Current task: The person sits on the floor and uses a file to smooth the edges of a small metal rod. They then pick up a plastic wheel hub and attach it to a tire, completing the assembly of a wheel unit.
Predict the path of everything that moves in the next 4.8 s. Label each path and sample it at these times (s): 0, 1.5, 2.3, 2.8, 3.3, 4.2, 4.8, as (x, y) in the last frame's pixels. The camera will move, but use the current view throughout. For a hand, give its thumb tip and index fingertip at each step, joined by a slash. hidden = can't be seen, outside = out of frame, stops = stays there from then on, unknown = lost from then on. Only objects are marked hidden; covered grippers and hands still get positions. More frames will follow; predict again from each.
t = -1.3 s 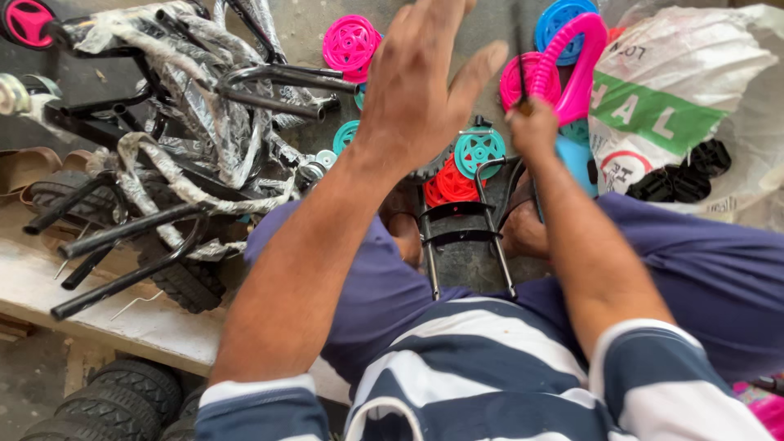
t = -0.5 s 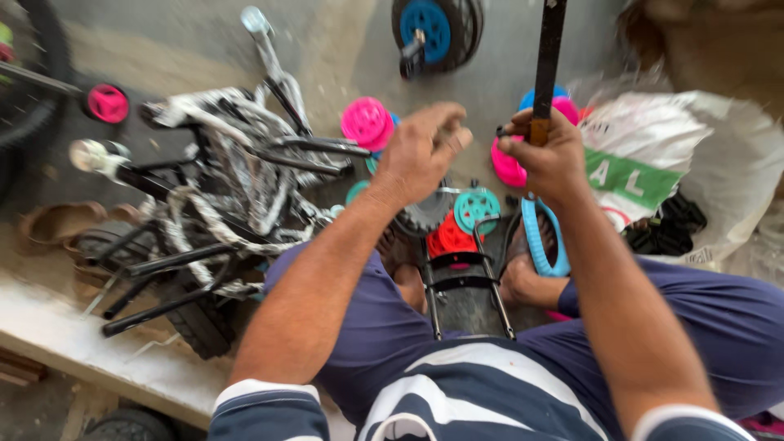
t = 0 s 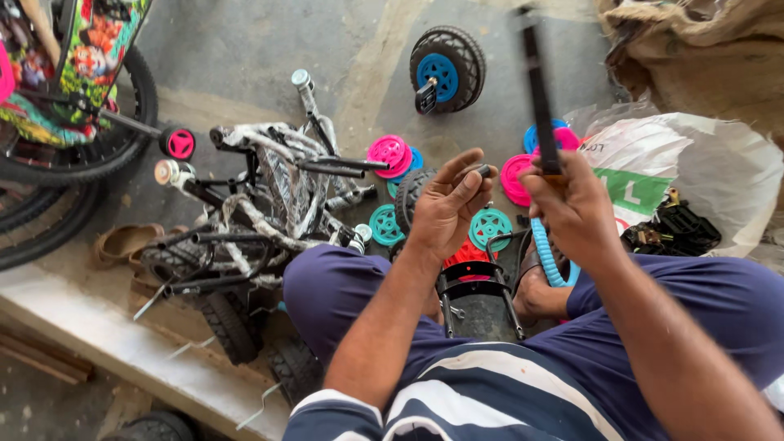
black and orange flat file blade: (546, 147) (500, 200) (493, 201) (481, 194) (483, 190) (488, 194) (494, 183)
left hand: (472, 176)/(479, 157) (460, 173)/(470, 163) (461, 176)/(468, 167) (457, 176)/(468, 169) (456, 176)/(465, 170) (457, 176)/(459, 171) (466, 177)/(467, 174)
right hand: (524, 181)/(534, 170) (502, 237)/(513, 192) (493, 235)/(500, 194) (488, 239)/(492, 195) (490, 241)/(493, 192) (489, 235)/(496, 190) (490, 226)/(498, 185)

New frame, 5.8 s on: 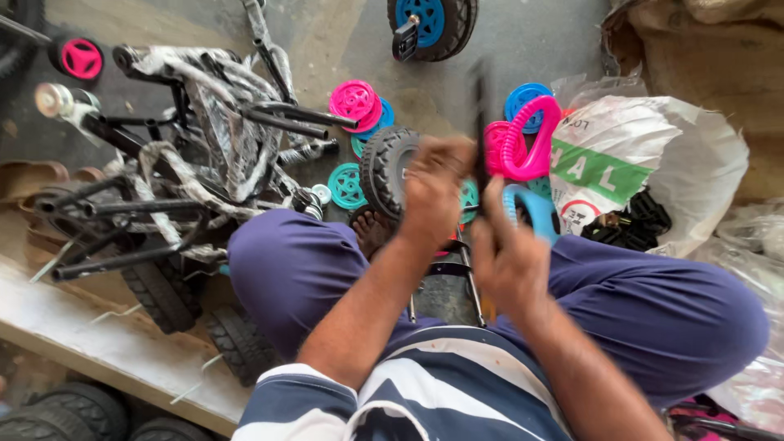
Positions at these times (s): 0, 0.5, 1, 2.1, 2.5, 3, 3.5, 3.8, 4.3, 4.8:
black and orange flat file blade: (483, 194) (464, 216) (473, 210) (505, 226) (489, 235) (504, 228) (507, 220) (490, 240) (505, 215) (501, 224)
left hand: (455, 150)/(455, 150) (451, 153)/(452, 153) (442, 146)/(443, 143) (465, 153)/(492, 161) (439, 150)/(465, 153) (457, 163)/(480, 161) (470, 169)/(489, 175) (435, 152)/(458, 154) (469, 173)/(491, 179) (472, 170)/(484, 190)
right hand: (485, 215)/(493, 172) (476, 224)/(480, 192) (474, 240)/(485, 196) (492, 217)/(510, 167) (481, 227)/(488, 179) (491, 216)/(495, 174) (492, 214)/(499, 176) (483, 232)/(485, 191) (490, 214)/(495, 173) (495, 216)/(501, 175)

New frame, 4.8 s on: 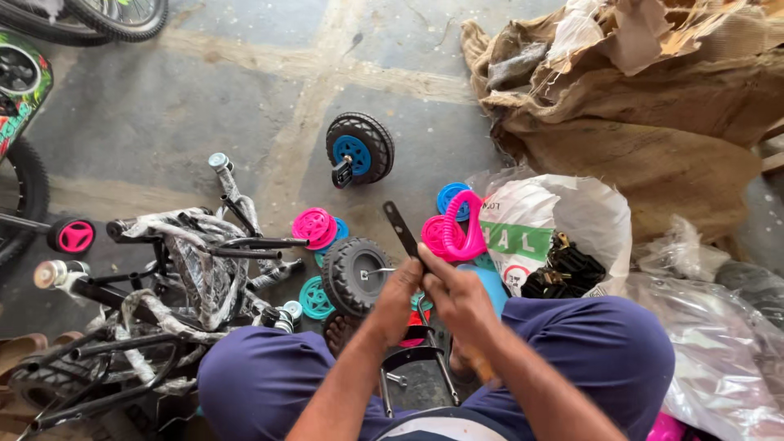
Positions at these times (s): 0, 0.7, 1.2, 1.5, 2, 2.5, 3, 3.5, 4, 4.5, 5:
black and orange flat file blade: (436, 292) (430, 299) (425, 303) (426, 299) (429, 308) (432, 297) (439, 295) (434, 289) (426, 289) (423, 295) (416, 282)
left hand: (403, 251)/(418, 266) (396, 247)/(415, 257) (397, 246)/(420, 256) (392, 243)/(413, 246) (393, 241)/(413, 248) (367, 234)/(388, 224) (358, 231)/(377, 222) (371, 238)/(389, 225) (378, 240)/(391, 228) (389, 245)/(395, 234) (394, 248)/(399, 243)
right hand: (429, 285)/(425, 250) (426, 290)/(419, 257) (423, 290)/(413, 255) (421, 285)/(415, 252) (424, 293)/(416, 259) (425, 296)/(419, 261) (433, 296)/(432, 257) (426, 291)/(429, 252) (420, 291)/(419, 251) (416, 293)/(413, 253) (406, 280)/(405, 246)

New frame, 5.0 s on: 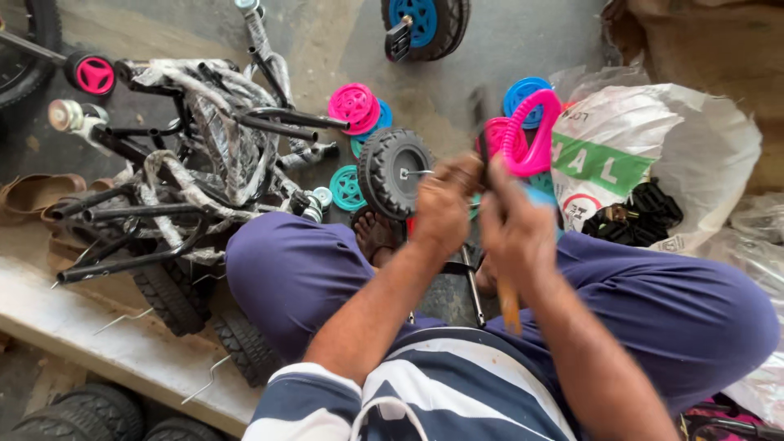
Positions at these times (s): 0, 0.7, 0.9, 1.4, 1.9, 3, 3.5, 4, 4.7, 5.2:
black and orange flat file blade: (495, 208) (498, 202) (497, 203) (502, 213) (538, 202) (537, 196) (570, 197) (571, 188) (536, 200) (535, 181)
small dark metal rod piece: hidden hidden hidden hidden (461, 154) (487, 157) (505, 188) (513, 192) (502, 193) (482, 164)
left hand: (468, 161)/(475, 155) (470, 165)/(474, 165) (463, 167)/(469, 163) (472, 166)/(475, 162) (444, 149)/(463, 141) (488, 171)/(495, 152) (513, 197)/(514, 174) (514, 205)/(520, 183) (491, 179)/(502, 206) (473, 164)/(485, 153)
right hand: (484, 203)/(492, 162) (487, 206)/(493, 164) (481, 210)/(486, 176) (488, 203)/(494, 168) (527, 209)/(544, 169) (531, 199)/(540, 168) (530, 193)/(533, 185) (539, 184)/(528, 192) (519, 184)/(512, 190) (504, 178)/(506, 180)

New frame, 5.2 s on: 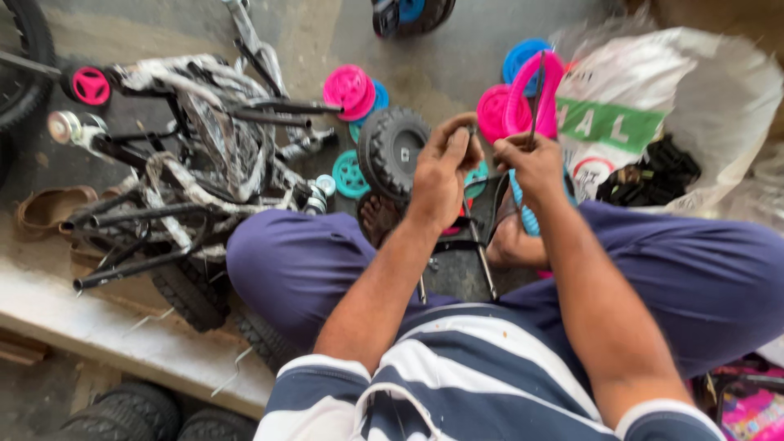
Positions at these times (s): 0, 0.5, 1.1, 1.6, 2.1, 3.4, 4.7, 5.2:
black and orange flat file blade: (532, 141) (547, 140) (539, 142) (517, 164) (497, 180) (494, 181) (490, 168) (486, 184)
left hand: (460, 132)/(472, 118) (455, 127)/(460, 123) (455, 117)/(453, 106) (448, 119)/(455, 105) (453, 126)/(462, 112) (458, 135)/(460, 130) (463, 133)/(460, 136) (455, 133)/(452, 136)
right hand: (498, 142)/(501, 144) (534, 131)/(532, 137) (529, 148)/(535, 118) (511, 175)/(520, 134) (490, 185)/(502, 135) (486, 184)/(499, 132) (476, 174)/(482, 129) (474, 175)/(480, 129)

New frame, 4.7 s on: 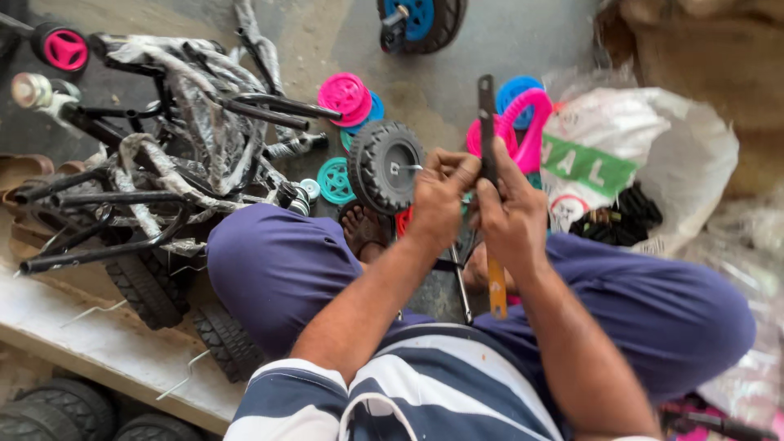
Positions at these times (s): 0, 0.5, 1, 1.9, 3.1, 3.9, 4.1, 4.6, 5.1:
black and orange flat file blade: (491, 196) (485, 210) (472, 230) (477, 224) (477, 218) (477, 202) (470, 236) (544, 179) (542, 175)
small dark metal rod piece: hidden hidden (462, 158) hidden hidden hidden (448, 154) (467, 153) (499, 181)
left hand: (467, 158)/(464, 161) (459, 157)/(455, 160) (455, 154)/(450, 157) (459, 154)/(452, 157) (456, 157)/(450, 161) (462, 158)/(456, 161) (440, 140)/(434, 143) (454, 146)/(470, 145) (486, 171)/(504, 164)
right hand: (477, 200)/(488, 157) (473, 201)/(486, 157) (468, 206)/(479, 164) (469, 206)/(479, 165) (463, 205)/(475, 162) (465, 201)/(480, 160) (461, 224)/(468, 184) (509, 190)/(516, 182) (515, 179)/(509, 181)

